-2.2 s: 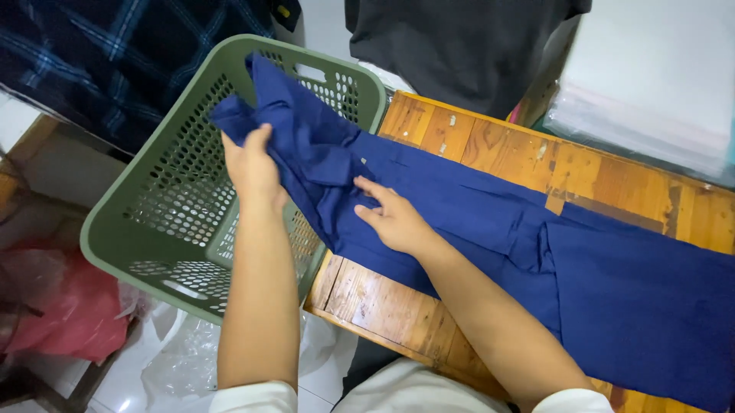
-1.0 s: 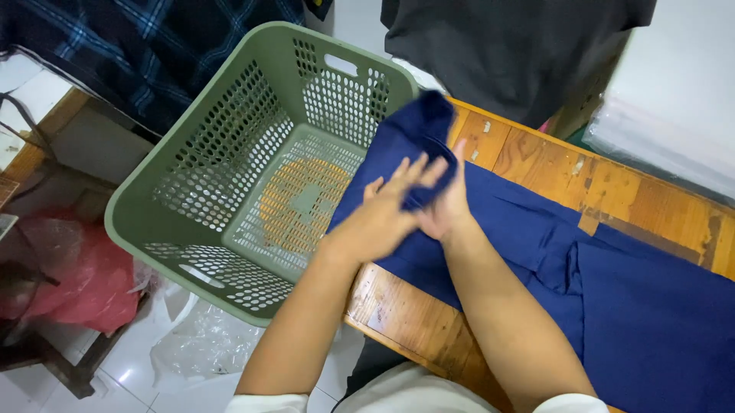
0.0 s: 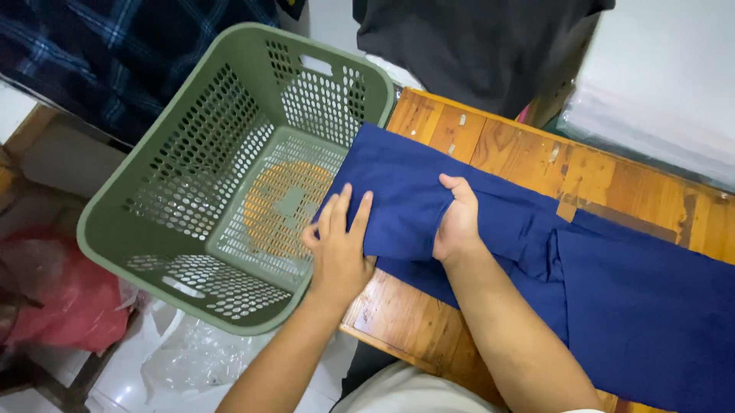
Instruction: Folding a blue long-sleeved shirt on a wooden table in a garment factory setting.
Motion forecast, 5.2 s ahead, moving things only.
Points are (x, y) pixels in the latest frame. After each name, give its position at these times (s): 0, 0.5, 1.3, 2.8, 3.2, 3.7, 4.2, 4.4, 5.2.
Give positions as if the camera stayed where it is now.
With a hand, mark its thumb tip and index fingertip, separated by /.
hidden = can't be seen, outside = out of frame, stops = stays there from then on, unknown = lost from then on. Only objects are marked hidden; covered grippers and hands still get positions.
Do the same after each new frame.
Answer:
blue long-sleeved shirt: (534, 255) (533, 256) (536, 258) (542, 258) (546, 256) (555, 266) (514, 263) (518, 266) (633, 295)
left hand: (365, 247)/(369, 194) (380, 267)/(399, 246) (408, 280)/(413, 271) (425, 299)/(429, 274) (351, 198)/(334, 181) (368, 192)/(352, 191) (343, 190)/(334, 191) (344, 197)/(341, 193) (538, 263)/(529, 251)
right hand: (442, 177)/(419, 175) (443, 166)/(436, 158) (458, 174)/(466, 164) (412, 191)/(421, 154) (384, 231)/(410, 172) (388, 256)/(412, 189) (525, 272)/(534, 230) (543, 301)/(545, 264) (588, 281)/(560, 251)

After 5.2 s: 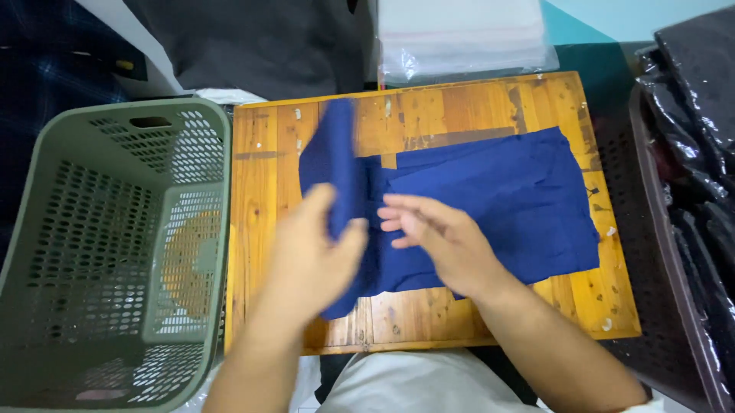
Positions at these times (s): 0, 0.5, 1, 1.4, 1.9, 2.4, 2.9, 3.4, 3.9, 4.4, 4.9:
blue long-sleeved shirt: (442, 212) (457, 210) (473, 210) (483, 213) (485, 212) (492, 214) (455, 238) (446, 249) (443, 246) (444, 240) (442, 239)
left hand: (357, 223)/(347, 216) (469, 264)/(457, 225) (371, 213)/(350, 193) (407, 220)/(380, 189) (416, 225)/(382, 172) (435, 159)/(415, 149) (357, 243)/(351, 239) (376, 242)/(360, 246) (379, 145)/(377, 148) (368, 146)/(365, 144) (392, 223)/(381, 222)
right hand: (402, 219)/(384, 200) (448, 199)/(438, 198) (542, 175)/(535, 142) (563, 183)/(561, 161) (559, 174)/(569, 146) (570, 194)/(596, 176) (550, 222)/(573, 204) (504, 165)/(509, 155) (509, 147)/(507, 143) (493, 132)/(500, 127) (536, 247)/(530, 238)

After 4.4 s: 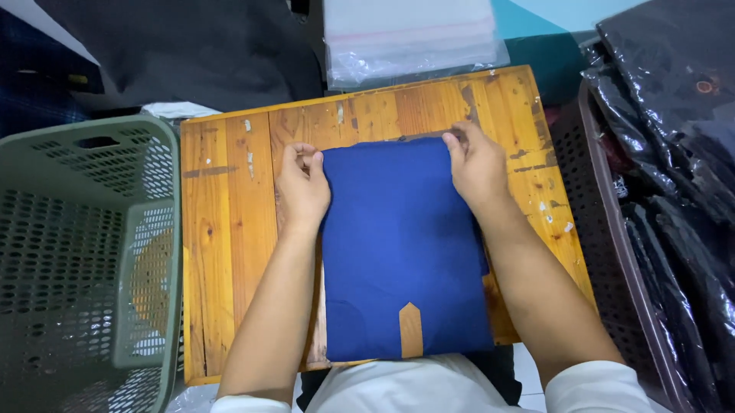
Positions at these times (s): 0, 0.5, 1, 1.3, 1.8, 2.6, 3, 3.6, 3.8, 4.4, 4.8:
left hand: (317, 157)/(314, 154) (347, 235)/(338, 233) (337, 243)/(338, 235) (383, 245)/(413, 221) (457, 251)/(466, 251) (338, 194)/(312, 165) (363, 197)/(354, 175) (328, 172)/(312, 158) (323, 175)/(305, 156) (329, 169)/(323, 152) (324, 170)/(320, 151)
right hand: (445, 134)/(453, 128) (493, 249)/(489, 239) (458, 268)/(467, 253) (469, 278)/(480, 266) (467, 291)/(475, 286) (464, 200)/(487, 180) (433, 176)/(445, 165) (443, 185)/(454, 135) (445, 177)/(455, 133) (445, 164)/(451, 134) (454, 169)/(458, 134)

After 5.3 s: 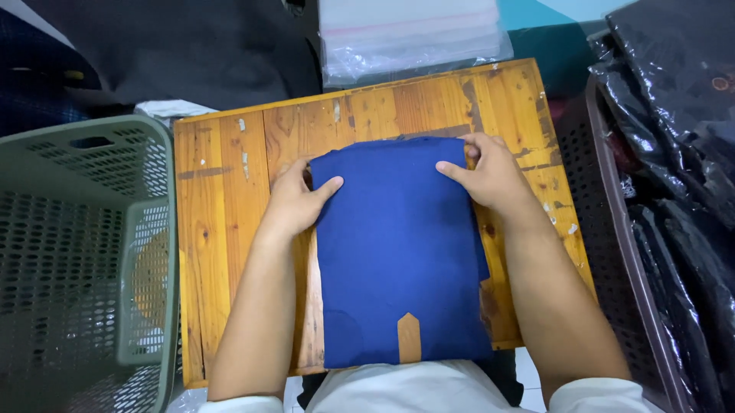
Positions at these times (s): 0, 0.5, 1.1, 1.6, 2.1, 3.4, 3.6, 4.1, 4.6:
blue long-sleeved shirt: (400, 252) (398, 252) (392, 215) (391, 219) (395, 221) (395, 224) (382, 222) (385, 217) (369, 227)
left hand: (340, 178)/(320, 162) (342, 283)/(305, 222) (332, 219)/(303, 190) (329, 214)/(348, 205) (421, 204)/(405, 197) (241, 237)/(247, 223) (208, 233)/(208, 216) (186, 239)/(169, 234) (255, 321)/(249, 273)
right hand: (444, 168)/(463, 143) (431, 165)/(443, 144) (498, 259)/(513, 259) (481, 201)/(495, 196) (419, 225)/(427, 219) (560, 186)/(581, 179) (562, 185)/(582, 178) (406, 199)/(411, 181) (261, 220)/(293, 205)

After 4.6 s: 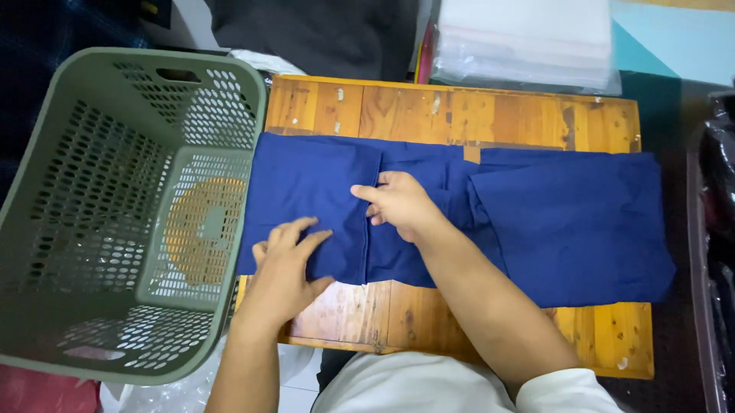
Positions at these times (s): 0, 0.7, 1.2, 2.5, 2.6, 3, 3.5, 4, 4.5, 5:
blue long-sleeved shirt: (457, 220) (455, 220) (454, 218) (484, 218) (486, 216) (486, 218) (484, 218) (450, 225) (524, 222) (547, 226)
left hand: (325, 284)/(330, 236) (279, 231)/(294, 230) (309, 259)/(308, 245) (320, 202)/(300, 185) (318, 199)/(303, 189) (334, 206)/(303, 172) (324, 201)/(328, 183) (271, 249)/(310, 222) (453, 205)/(460, 187) (486, 208)/(489, 188)
right hand: (353, 188)/(373, 182) (316, 194)/(340, 161) (315, 186)/(339, 132) (450, 222)/(483, 153) (458, 221)/(492, 150) (476, 216)/(494, 171) (393, 256)/(430, 192) (358, 302)/(370, 227) (481, 311)/(464, 226) (647, 236)/(630, 212)

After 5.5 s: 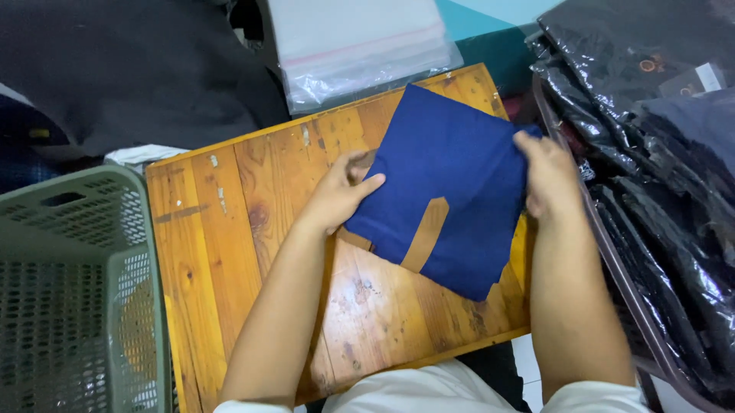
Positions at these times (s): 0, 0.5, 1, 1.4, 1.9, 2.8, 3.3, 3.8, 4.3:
blue long-sleeved shirt: (442, 189) (423, 209) (411, 229) (409, 228) (412, 235) stops
left hand: (388, 178)/(364, 154) (366, 257)/(347, 223) (363, 292)/(363, 279) (355, 302)/(363, 292) (356, 306)/(335, 330) (378, 306)/(367, 244) (408, 251)/(387, 211) (373, 246)/(371, 208) (360, 336)/(372, 310)
right hand: (504, 126)/(519, 132) (475, 163)/(511, 113) (465, 207)/(481, 208) (482, 271)/(480, 274) (481, 284)/(496, 258) (499, 286)/(491, 252) (416, 261)/(437, 216) (423, 259)/(451, 214) (417, 333)/(389, 289)

